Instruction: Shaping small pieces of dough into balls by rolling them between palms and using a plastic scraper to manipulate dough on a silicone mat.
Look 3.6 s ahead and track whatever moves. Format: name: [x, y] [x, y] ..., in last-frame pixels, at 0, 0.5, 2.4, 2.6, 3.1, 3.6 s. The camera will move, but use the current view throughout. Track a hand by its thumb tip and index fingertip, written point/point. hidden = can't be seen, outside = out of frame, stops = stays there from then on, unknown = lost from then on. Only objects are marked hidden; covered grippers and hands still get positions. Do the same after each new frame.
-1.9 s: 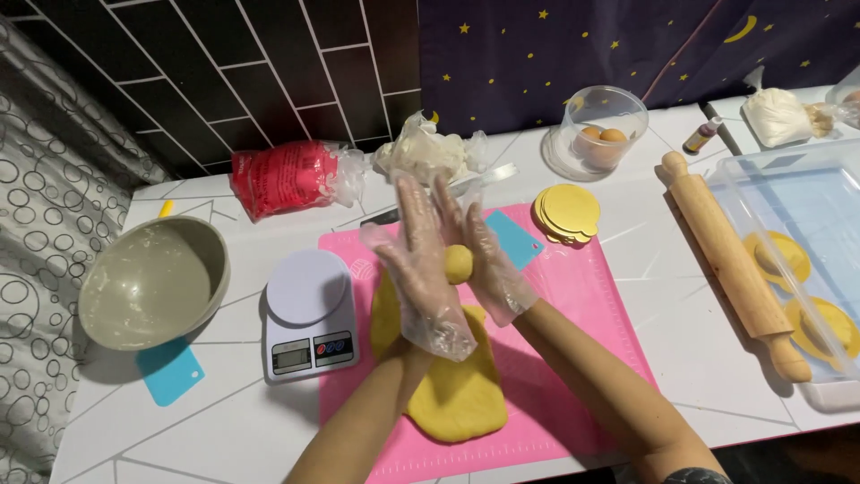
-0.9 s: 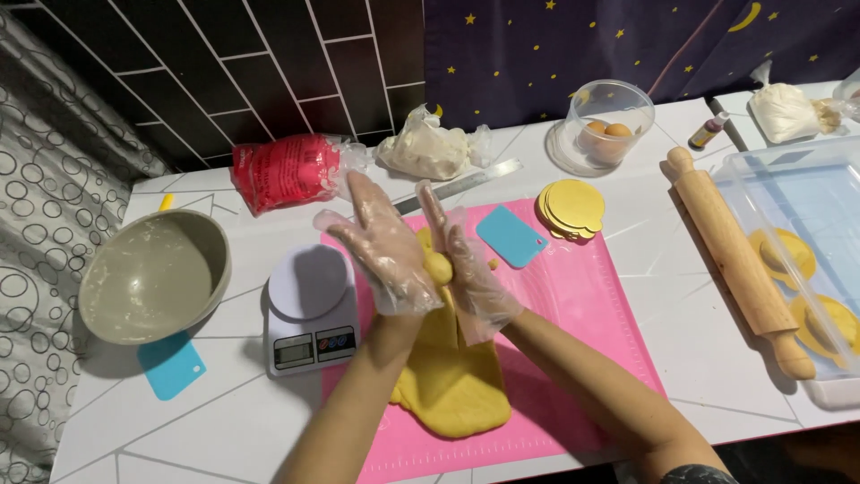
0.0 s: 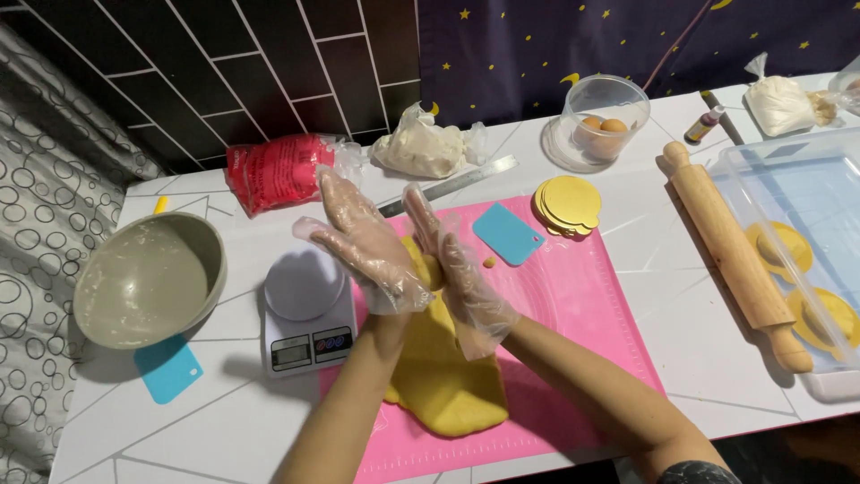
small yellow dough ball: [429, 272] [472, 269] [439, 249] [420, 253] [463, 244] [454, 249]
left hand: [333, 236]/[329, 184] [409, 246]/[413, 198] [366, 234]/[380, 155] [355, 211]/[352, 159] [410, 242]/[413, 183] [437, 217]/[432, 176]
right hand: [457, 229]/[411, 187] [514, 187]/[468, 147] [462, 175]/[422, 177] [461, 211]/[408, 190] [483, 174]/[445, 145] [476, 231]/[431, 174]

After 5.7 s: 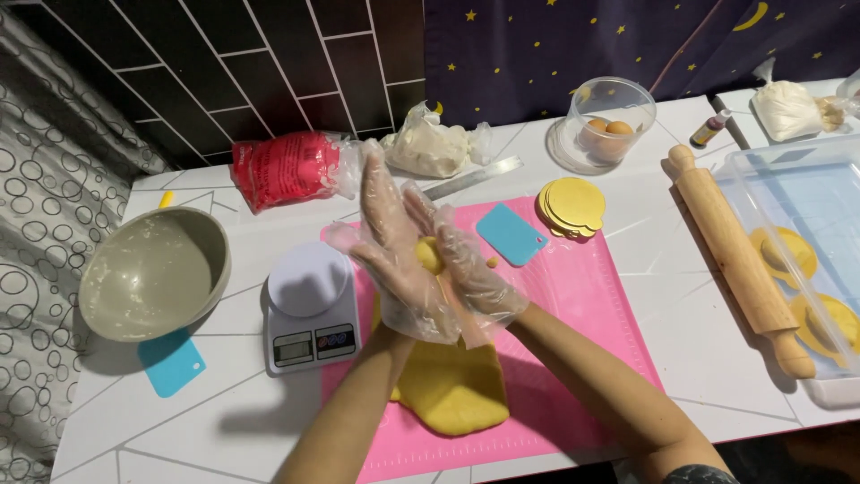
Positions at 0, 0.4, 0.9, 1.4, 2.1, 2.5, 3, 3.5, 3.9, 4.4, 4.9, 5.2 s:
small yellow dough ball: [429, 254] [456, 252] [436, 251] [444, 244] [463, 213] [461, 218] [454, 214] stops
round gold cake board with tab: [575, 203] [575, 203] [575, 203] [575, 203] [575, 203] [575, 203] [575, 203] [575, 203] [571, 197] [573, 197] [574, 189] [568, 184]
left hand: [397, 208]/[370, 153] [401, 236]/[416, 177] [362, 244]/[374, 168] [436, 226]/[416, 195] [421, 185]/[421, 181] [465, 206]/[462, 198] [456, 202]/[452, 194] [457, 198]/[456, 196] [453, 199]/[453, 194] [455, 196]/[455, 193] [454, 203]/[451, 198] [452, 205]/[450, 197]
right hand: [444, 195]/[400, 172] [471, 234]/[438, 172] [463, 203]/[426, 172] [441, 215]/[421, 165] [446, 230]/[439, 193] [463, 239]/[449, 168] [565, 219]/[596, 177] [553, 220]/[597, 206] [558, 209]/[585, 192] [533, 216]/[573, 194] [546, 202]/[581, 177] [540, 202]/[564, 174]

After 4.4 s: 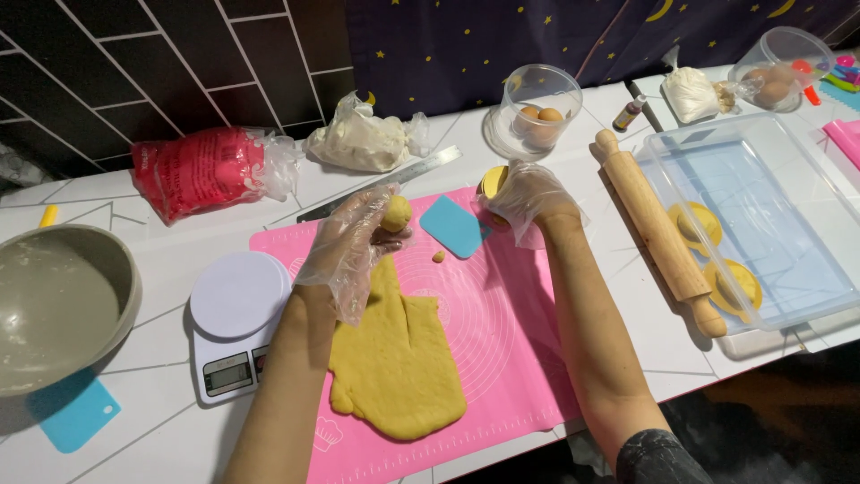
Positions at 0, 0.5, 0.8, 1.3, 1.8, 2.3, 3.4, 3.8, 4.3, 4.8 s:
small yellow dough ball: [394, 212] [393, 211] [395, 209] [396, 202] [395, 200] [401, 203] [396, 209] [399, 212] [400, 210] [412, 211]
round gold cake board with tab: [511, 190] [511, 182] [505, 178] [507, 186] [426, 218] [411, 220] [402, 213] [401, 213] [406, 216] [415, 213]
left hand: [391, 194]/[391, 190] [391, 201]/[388, 195] [389, 203]/[386, 195] [394, 202]/[392, 190] [404, 192]/[387, 181] [409, 197]/[396, 180] [400, 194]/[390, 189] [405, 192]/[390, 192] [403, 204]/[382, 198] [417, 188]/[403, 177]
right hand: [474, 207]/[511, 182] [485, 193]/[517, 166] [479, 195]/[500, 163] [506, 173]/[518, 145] [432, 192]/[431, 197] [415, 194]/[407, 203] [409, 163]/[408, 175] [397, 197]/[398, 183] [401, 195]/[398, 193] [400, 192]/[398, 185]

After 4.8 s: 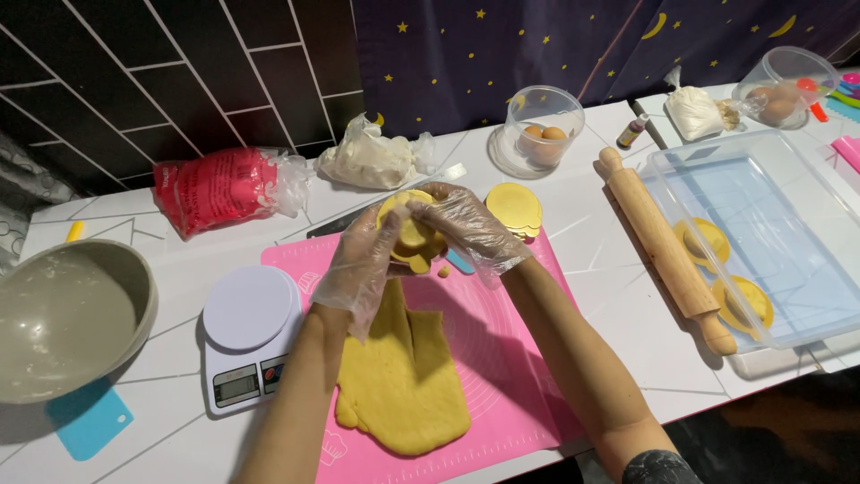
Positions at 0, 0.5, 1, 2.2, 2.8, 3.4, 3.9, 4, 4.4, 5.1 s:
round gold cake board with tab: [411, 229] [419, 220] [423, 220] [402, 229] [405, 232] [409, 231] [408, 229] [405, 231] [401, 245] [399, 225]
left hand: [418, 205]/[405, 194] [375, 195]/[364, 181] [308, 209]/[376, 251] [406, 212]/[390, 216] [430, 224]/[402, 206] [415, 212]/[414, 205] [374, 203]/[382, 206] [379, 207]/[385, 206] [384, 212]/[406, 235] [388, 206]/[405, 222]
right hand: [402, 208]/[401, 202] [414, 193]/[412, 195] [417, 193]/[415, 189] [436, 180]/[421, 180] [405, 202]/[389, 182] [409, 190]/[399, 185] [398, 250]/[386, 183] [396, 250]/[383, 189] [391, 284]/[373, 205] [387, 265]/[375, 187]

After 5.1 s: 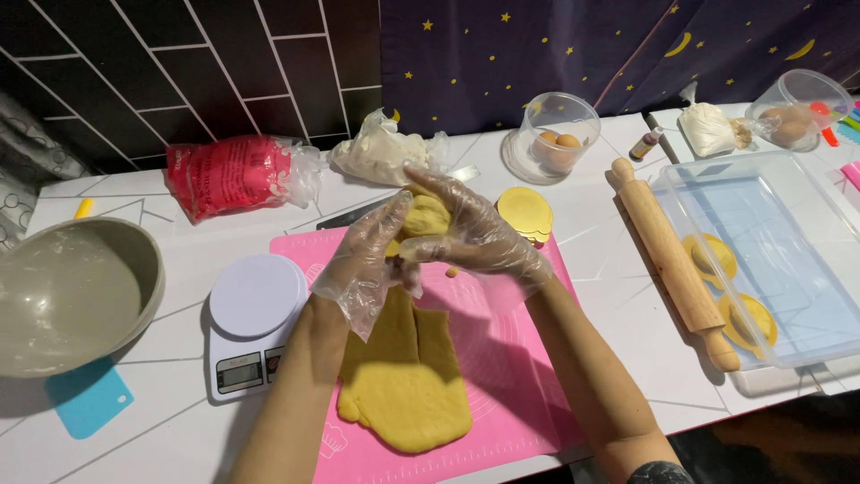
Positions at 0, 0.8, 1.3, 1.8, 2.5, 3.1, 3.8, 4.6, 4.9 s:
small yellow dough ball: [425, 218] [417, 215] [423, 219] [412, 210] [415, 213] [425, 198] [417, 202] [419, 213] [420, 209]
left hand: [409, 204]/[423, 221] [398, 197]/[408, 203] [446, 237]/[423, 226] [417, 207]/[401, 207] [412, 201]/[405, 201] [413, 206]/[398, 171] [416, 216]/[403, 174] [435, 230]/[407, 183] [430, 223]/[409, 175]
right hand: [405, 262]/[397, 183] [438, 190]/[429, 165] [405, 215]/[409, 198] [419, 203]/[414, 190] [414, 225]/[408, 196] [446, 185]/[426, 159] [430, 210]/[416, 170] [432, 213]/[422, 179] [417, 221]/[407, 171]

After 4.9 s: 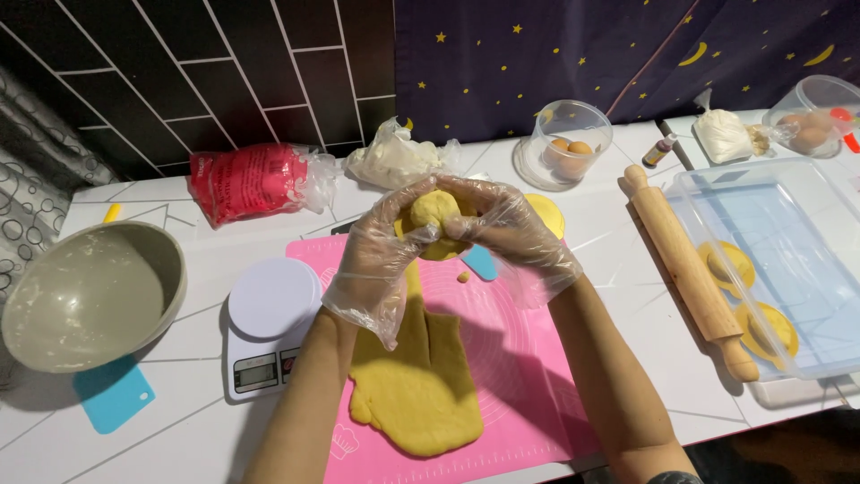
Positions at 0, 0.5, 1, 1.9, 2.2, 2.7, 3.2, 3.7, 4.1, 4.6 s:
small yellow dough ball: [434, 212] [428, 219] [421, 221] [427, 222] [436, 227] [441, 230] [443, 231] [426, 226] [419, 220] [413, 212]
round gold cake board with tab: [434, 226] [430, 228] [421, 224] [425, 227] [435, 231] [440, 234] [440, 232] [423, 230] [419, 226] [413, 216]
left hand: [443, 226]/[424, 179] [451, 222]/[417, 180] [423, 210]/[402, 180] [436, 219]/[420, 204] [455, 218]/[440, 215] [462, 221]/[443, 214] [441, 217]/[431, 216] [417, 203]/[415, 210] [437, 211]/[410, 202] [430, 211]/[401, 192]
right hand: [432, 223]/[422, 175] [436, 223]/[420, 185] [441, 204]/[415, 179] [442, 198]/[435, 172] [438, 214]/[437, 207] [439, 218]/[439, 224] [445, 206]/[434, 200] [435, 218]/[422, 189] [437, 208]/[425, 183] [427, 239]/[417, 178]

